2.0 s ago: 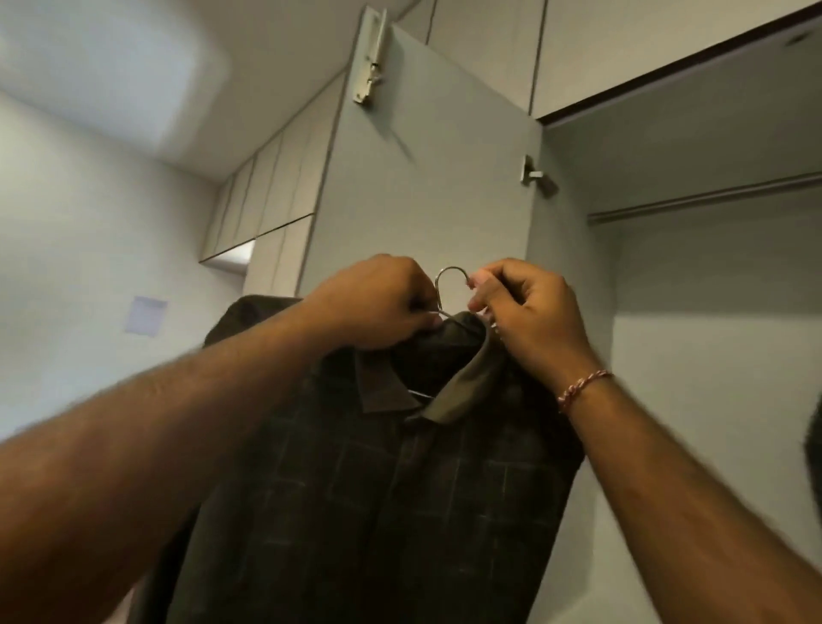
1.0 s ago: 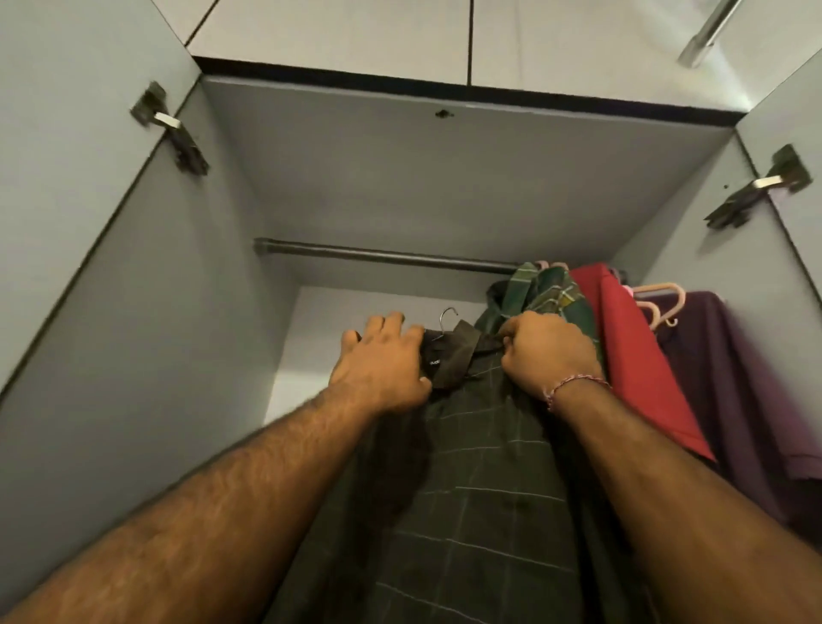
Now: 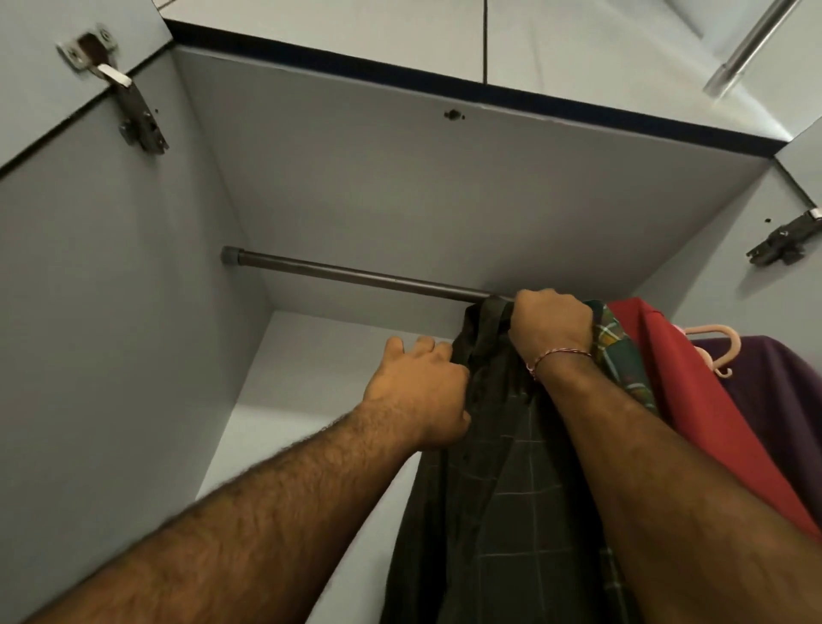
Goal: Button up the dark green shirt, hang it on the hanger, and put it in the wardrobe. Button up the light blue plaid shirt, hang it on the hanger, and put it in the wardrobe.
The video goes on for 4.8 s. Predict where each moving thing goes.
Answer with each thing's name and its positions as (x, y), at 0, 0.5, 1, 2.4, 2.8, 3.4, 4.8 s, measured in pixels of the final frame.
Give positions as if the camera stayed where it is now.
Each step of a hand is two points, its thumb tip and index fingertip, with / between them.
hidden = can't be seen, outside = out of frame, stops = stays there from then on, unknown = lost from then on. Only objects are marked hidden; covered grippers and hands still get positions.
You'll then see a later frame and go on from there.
dark green checked shirt: (495, 482) outside outside hidden hidden hidden hidden
left hand: (469, 407)/(460, 382) (416, 443)/(421, 361) unknown
right hand: (527, 309)/(530, 313) (457, 395)/(454, 335) unknown

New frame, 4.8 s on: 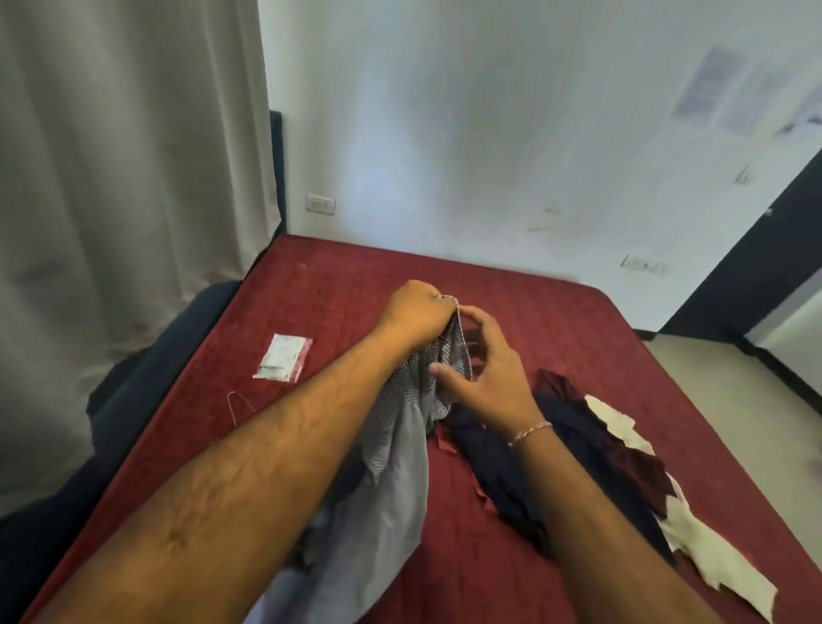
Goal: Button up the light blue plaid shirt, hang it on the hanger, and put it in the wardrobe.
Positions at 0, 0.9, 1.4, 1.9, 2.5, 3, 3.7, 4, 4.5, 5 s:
light blue plaid shirt: (379, 476) (497, 317) (555, 360) (468, 486) (382, 521) (370, 556) (315, 596) (296, 605) outside outside
left hand: (447, 305)/(438, 323) (417, 141)/(437, 139) (487, 111)/(507, 106) (397, 251)/(364, 277) (298, 252)/(306, 250) (361, 305)/(351, 311) (372, 577)/(388, 562) (369, 578)/(366, 571) (352, 584)/(344, 588) outside
right hand: (437, 359)/(454, 318) (713, 188)/(713, 177) (754, 264)/(747, 240) (634, 389)/(650, 396) (558, 406)/(549, 407) (530, 399)/(532, 388) (405, 577)/(405, 582) (404, 584)/(404, 592) (417, 599)/(413, 600) outside

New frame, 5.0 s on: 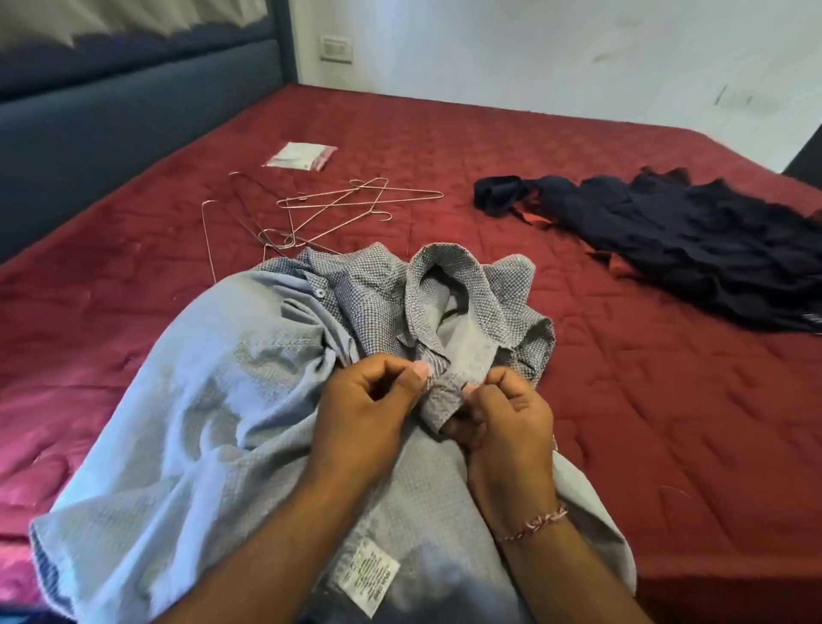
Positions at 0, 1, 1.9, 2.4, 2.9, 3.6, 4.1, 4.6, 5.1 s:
light blue plaid shirt: (302, 412) (288, 421) (286, 434) (290, 437) (291, 431) (290, 437) (352, 443) (449, 200) (265, 380)
left hand: (419, 369)/(423, 384) (410, 374)/(412, 371) (418, 385)/(415, 389) (421, 389)/(420, 397) (416, 391)/(420, 397) (399, 368)/(409, 384) (378, 338)/(372, 339) outside (392, 365)/(389, 380)
right hand: (461, 387)/(472, 394) (434, 384)/(443, 394) (431, 393)/(435, 382) (419, 397)/(426, 387) (421, 400)/(426, 387) (432, 392)/(433, 380) (477, 351)/(480, 365) outside (421, 372)/(423, 386)

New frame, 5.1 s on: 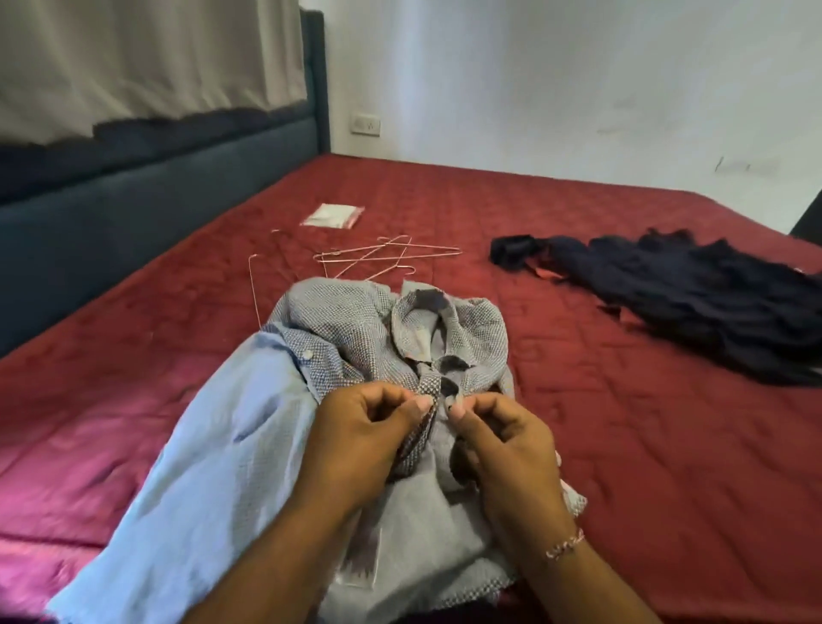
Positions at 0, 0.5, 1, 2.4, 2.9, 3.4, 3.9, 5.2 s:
light blue plaid shirt: (315, 412) (319, 448) (320, 450) (318, 454) (318, 454) (322, 457) (294, 450) (312, 415)
left hand: (425, 402)/(421, 416) (431, 432)/(427, 440) (430, 430)/(428, 431) (429, 435)/(432, 443) (423, 435)/(422, 448) (425, 433)/(431, 446) (386, 389)/(383, 409) (406, 437)/(403, 419)
right hand: (450, 409)/(452, 422) (443, 442)/(452, 438) (448, 440)/(447, 430) (431, 448)/(435, 430) (427, 456)/(433, 430) (436, 448)/(436, 436) (420, 460)/(424, 449) (424, 418)/(424, 426)

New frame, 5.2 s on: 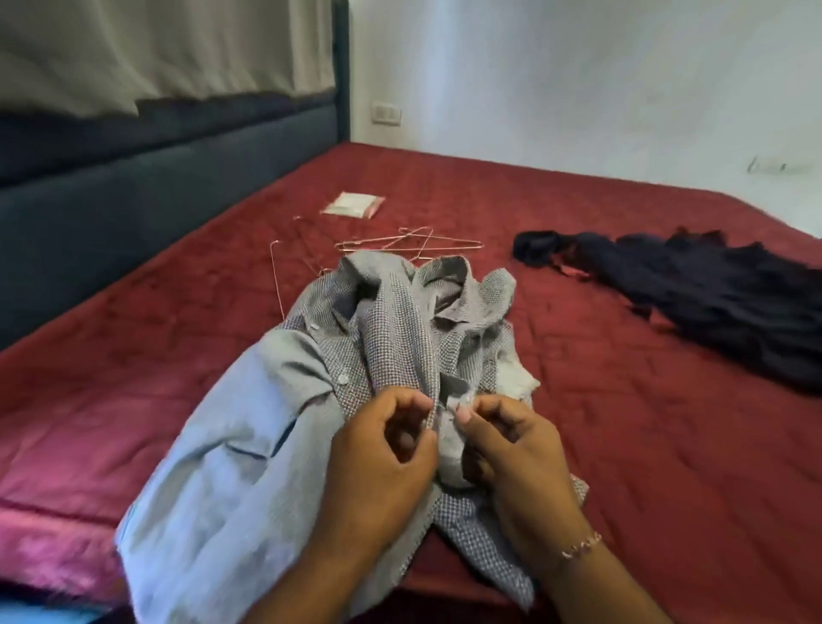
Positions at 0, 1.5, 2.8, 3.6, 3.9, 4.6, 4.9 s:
light blue plaid shirt: (340, 405) (335, 428) (333, 429) (335, 427) (338, 430) (357, 405) (366, 448)
left hand: (436, 432)/(434, 414) (435, 428)/(430, 415) (440, 430)/(434, 410) (430, 437)/(418, 424) (431, 440)/(416, 429) (405, 471)/(409, 437) (392, 395)/(396, 387)
right hand: (455, 414)/(456, 421) (446, 443)/(451, 436) (436, 446)/(439, 423) (437, 449)/(444, 436) (441, 440)/(445, 439) (475, 449)/(471, 451) (505, 424)/(511, 429)

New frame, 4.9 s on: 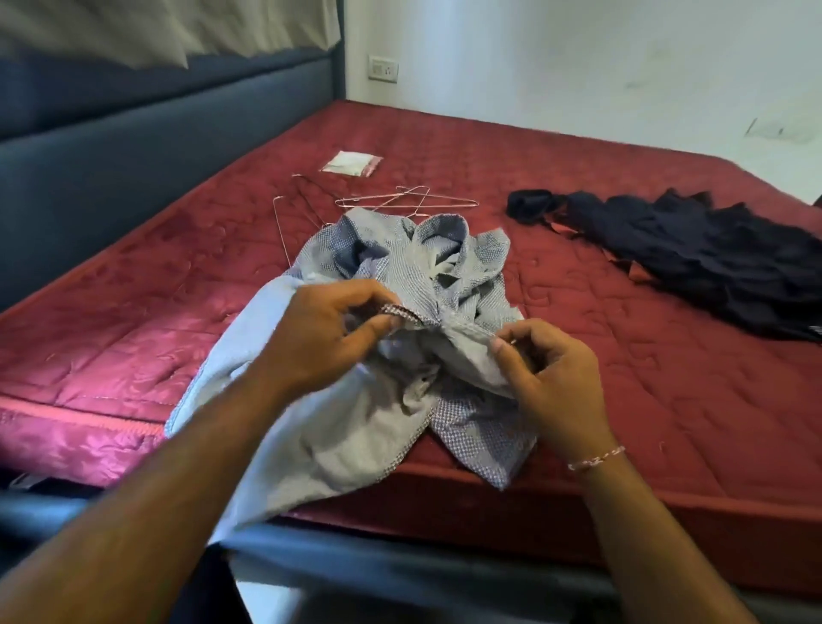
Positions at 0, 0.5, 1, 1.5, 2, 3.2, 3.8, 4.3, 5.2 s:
light blue plaid shirt: (372, 360) (428, 275) (370, 348) (366, 360) (367, 359) (361, 359) (363, 361) (362, 363) (406, 323)
left hand: (394, 315)/(397, 309) (431, 93)/(446, 89) (436, 402)/(434, 388) (447, 418)/(446, 411) (440, 416)/(444, 423) (440, 411)/(443, 413) (449, 407)/(458, 422) (439, 408)/(451, 404) (407, 152)/(413, 148)
right hand: (489, 343)/(494, 346) (583, 145)/(592, 160) (465, 403)/(469, 408) (462, 426)/(454, 417) (453, 422)/(452, 409) (444, 429)/(448, 405) (458, 411)/(456, 404) (453, 405)/(450, 398) (574, 175)/(581, 187)

